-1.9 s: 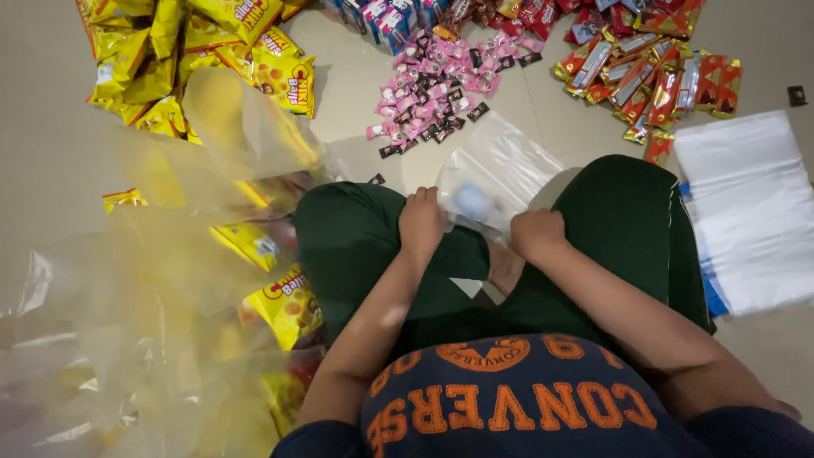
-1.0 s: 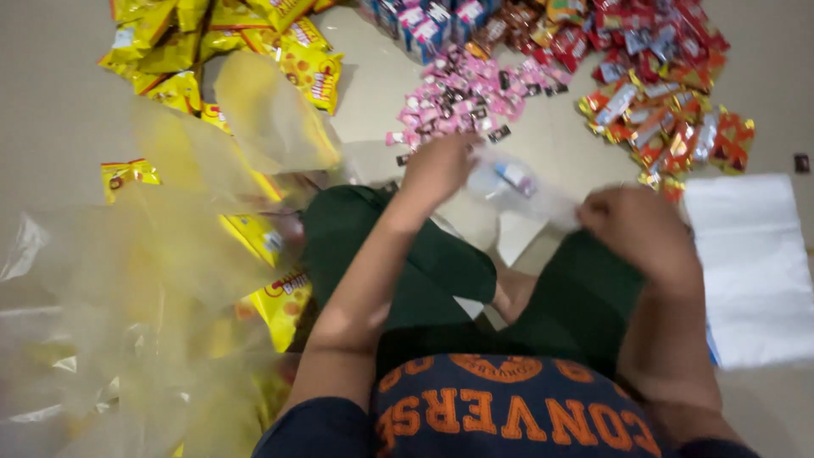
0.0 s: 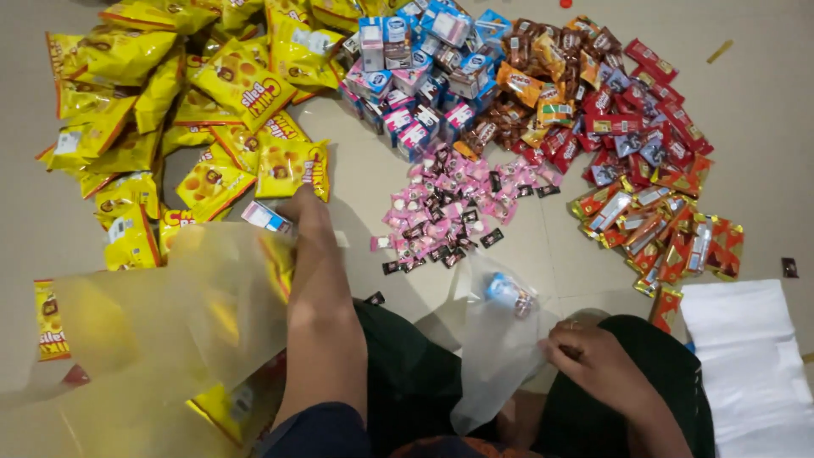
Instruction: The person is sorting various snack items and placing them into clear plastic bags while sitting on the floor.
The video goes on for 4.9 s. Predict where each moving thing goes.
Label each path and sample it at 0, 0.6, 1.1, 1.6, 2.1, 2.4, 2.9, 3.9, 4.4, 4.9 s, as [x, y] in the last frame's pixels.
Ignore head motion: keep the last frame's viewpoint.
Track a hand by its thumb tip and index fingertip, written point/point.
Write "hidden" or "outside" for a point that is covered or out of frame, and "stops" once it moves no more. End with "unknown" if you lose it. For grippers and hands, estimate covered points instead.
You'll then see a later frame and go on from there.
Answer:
clear plastic bag: [496, 337] [471, 348] [471, 348] [466, 362] [500, 325] [496, 329] [501, 334] [508, 349] [508, 357] [505, 360]
small blue milk carton: [509, 294] [523, 337] [523, 337] [523, 339] [523, 341] [518, 337] [524, 339] hidden hidden hidden
yellow Chiki Balls packet: [293, 169] [483, 306] outside outside outside outside [520, 457] [507, 433] [486, 356] [484, 357]
small blue and pink milk carton: [267, 219] hidden hidden hidden hidden hidden hidden hidden hidden [346, 175]
left hand: [305, 186]/[289, 198] [424, 288]/[431, 263] [409, 439]/[408, 366] [435, 406]/[429, 399] [477, 368]/[470, 361] [467, 372]/[456, 358] [474, 375]/[478, 372] [441, 265]/[446, 251] [257, 208]/[225, 198] [381, 173]/[317, 173]
right hand: [542, 345]/[560, 365] [576, 440]/[630, 326] outside/[798, 454] [632, 447]/[674, 382] outside outside [531, 429]/[527, 412] [564, 369]/[556, 337] [553, 343]/[548, 325] [541, 340]/[535, 318]

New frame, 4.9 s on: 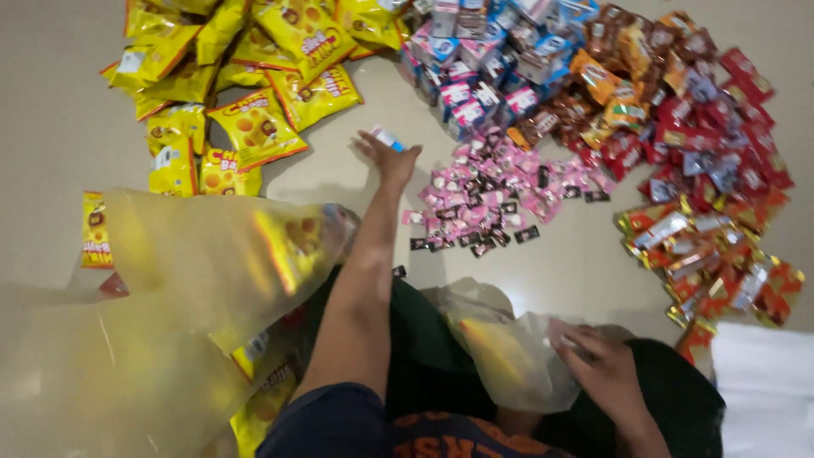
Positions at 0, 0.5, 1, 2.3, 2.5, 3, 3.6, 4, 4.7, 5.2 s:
clear plastic bag: [511, 356] [533, 381] [508, 387] [511, 418] [509, 424] [508, 425] [511, 394] [548, 339] [590, 392] [559, 400]
yellow Chiki Balls packet: [496, 350] [496, 361] [495, 378] [499, 392] [492, 394] [496, 399] [494, 367] [542, 321] [581, 347] [550, 360]
small blue and pink milk carton: [387, 140] [414, 128] stops
handful of small wrapped candies: hidden hidden hidden hidden [571, 439] [522, 410] [474, 383] [526, 340] hidden hidden
orange and gold wafer packet: hidden hidden hidden hidden hidden hidden [792, 322] [792, 322] [771, 288] [593, 420]
left hand: [423, 144]/[357, 133] [538, 386]/[536, 345] [438, 388]/[459, 340] [464, 388]/[487, 328] [462, 403]/[482, 337] [461, 407]/[483, 341] [449, 382]/[476, 341] [491, 307]/[511, 286] [526, 357]/[554, 321] [520, 361]/[540, 321]
right hand: [556, 345]/[553, 322] [569, 384]/[566, 367] [568, 421]/[564, 373] [511, 428]/[537, 400] [534, 427]/[549, 394] [521, 426]/[528, 390] [566, 376]/[553, 358] [698, 265]/[703, 249] [737, 281]/[787, 283] [569, 405]/[586, 380]

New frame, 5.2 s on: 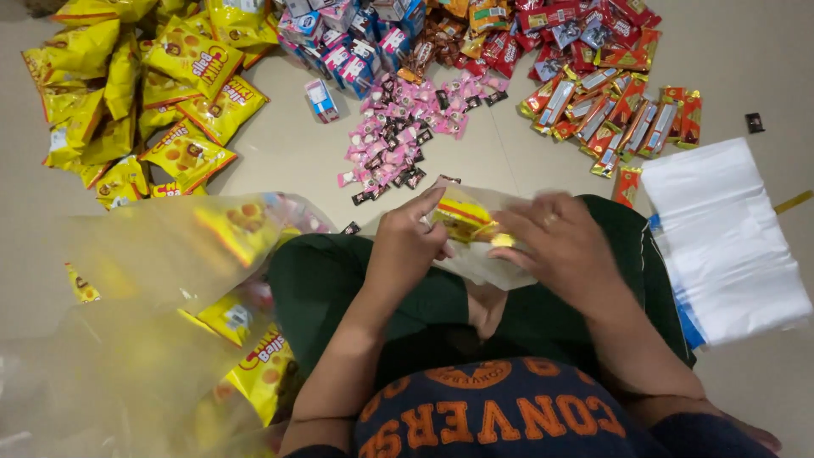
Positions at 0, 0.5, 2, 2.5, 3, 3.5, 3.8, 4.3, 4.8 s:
clear plastic bag: [481, 242] [462, 182] [438, 211] [422, 168] [408, 173] [443, 232] [441, 257] [444, 234] [430, 136]
yellow Chiki Balls packet: [463, 214] [440, 189] [427, 199] [399, 153] [393, 154] [424, 220] [424, 243] [441, 236] [426, 177]
orange snack packet: hidden [490, 13] [490, 13] [490, 13] [496, 41] [434, 245] hidden hidden hidden
left hand: [437, 223]/[442, 185] [408, 183]/[417, 151] [404, 194]/[412, 145] [386, 181]/[394, 117] [388, 180]/[395, 121] [397, 241]/[405, 179] [392, 263]/[401, 205] [433, 263]/[386, 194] [396, 175]/[394, 158]
right hand: [498, 248]/[495, 215] [522, 131]/[513, 111] [454, 226]/[447, 178] [491, 17]/[487, 12] [490, 45]/[510, 11] [451, 261]/[446, 227] [479, 256]/[469, 243] [486, 250]/[468, 237] [563, 147]/[570, 158]

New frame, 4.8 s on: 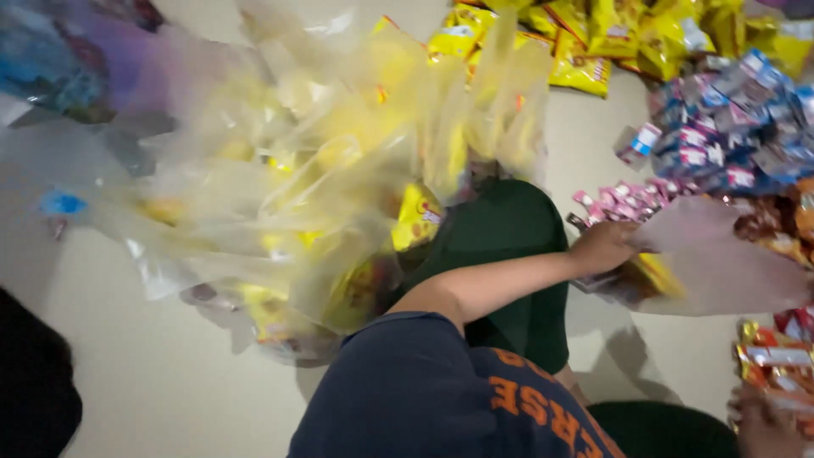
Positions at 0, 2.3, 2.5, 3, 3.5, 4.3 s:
yellow Chiki Balls packet: [531, 63] [531, 63] [531, 63] [531, 63] [531, 63] [635, 95]
yellow Chiki Balls packet: [499, 76] [499, 76] [499, 76] [499, 76] [499, 76] [538, 129]
yellow Chiki Balls packet: [479, 26] [479, 26] [479, 26] [479, 26] [479, 26] [576, 58]
yellow Chiki Balls packet: [452, 51] [452, 51] [452, 51] [452, 51] [457, 51] [519, 49]
left hand: [643, 248]/[652, 237] [268, 305]/[267, 285] [316, 269]/[312, 257] [679, 194]/[696, 166] [465, 71]/[419, 24] [578, 84]/[569, 85]

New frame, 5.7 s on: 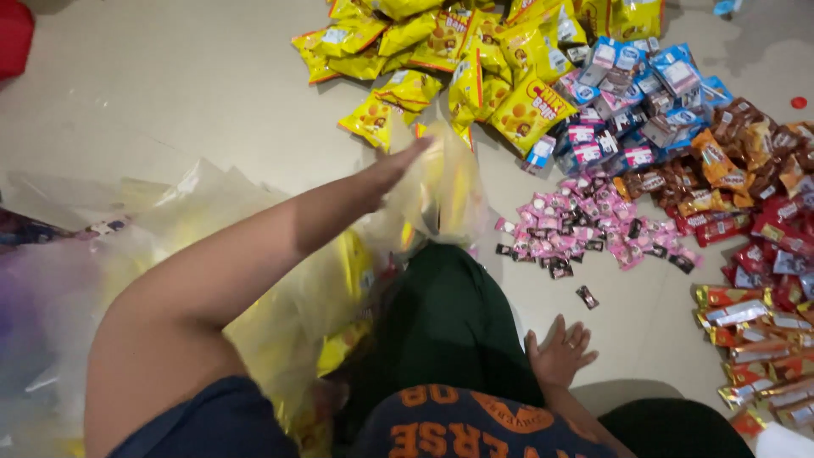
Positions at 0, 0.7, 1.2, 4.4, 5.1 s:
clear bag filled with snacks: [445, 184] [425, 139] [276, 165] hidden hidden
clear plastic bag: hidden hidden hidden outside [637, 340]
left hand: [432, 140]/[399, 150] [377, 60]/[377, 72] [236, 174]/[225, 162] outside [575, 358]/[575, 331]
right hand: [531, 334]/[564, 319] [534, 329]/[567, 316] [535, 330]/[567, 317] outside [591, 388]/[595, 367]

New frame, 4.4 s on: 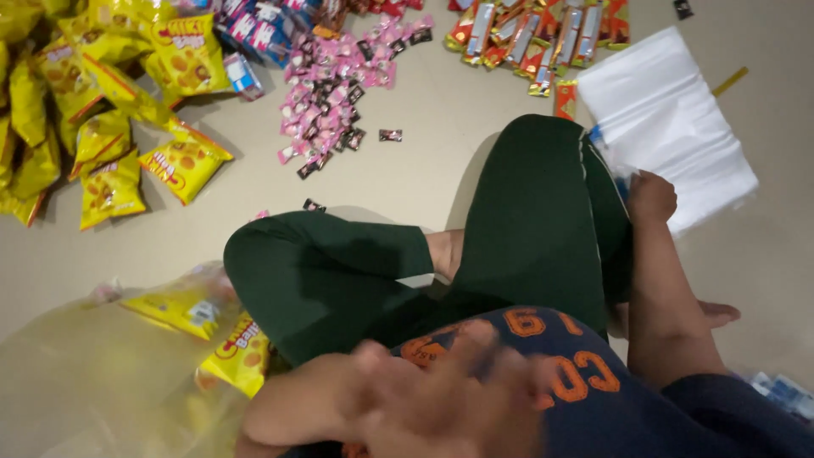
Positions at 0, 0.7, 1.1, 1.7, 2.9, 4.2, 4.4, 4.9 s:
clear plastic bag: [661, 134] [422, 141] [425, 202] [453, 176] [406, 197] [198, 112] [112, 93] [86, 57]
small black candy: [390, 135] [390, 135] [390, 135] [390, 135] [390, 135] [393, 126] [372, 147] hidden
left hand: [493, 381]/[488, 316] [405, 201]/[391, 182] [380, 229]/[374, 229] [333, 224]/[334, 209] [416, 206]/[389, 161] [188, 206]/[145, 212] [142, 173]/[104, 191] [133, 93]/[97, 102]
right hand: [635, 174]/[633, 185] [436, 207]/[422, 191] [460, 128]/[463, 124] [517, 53]/[527, 62] [404, 196]/[410, 181] [396, 157]/[402, 118] [367, 162]/[372, 121] [386, 197]/[357, 163]

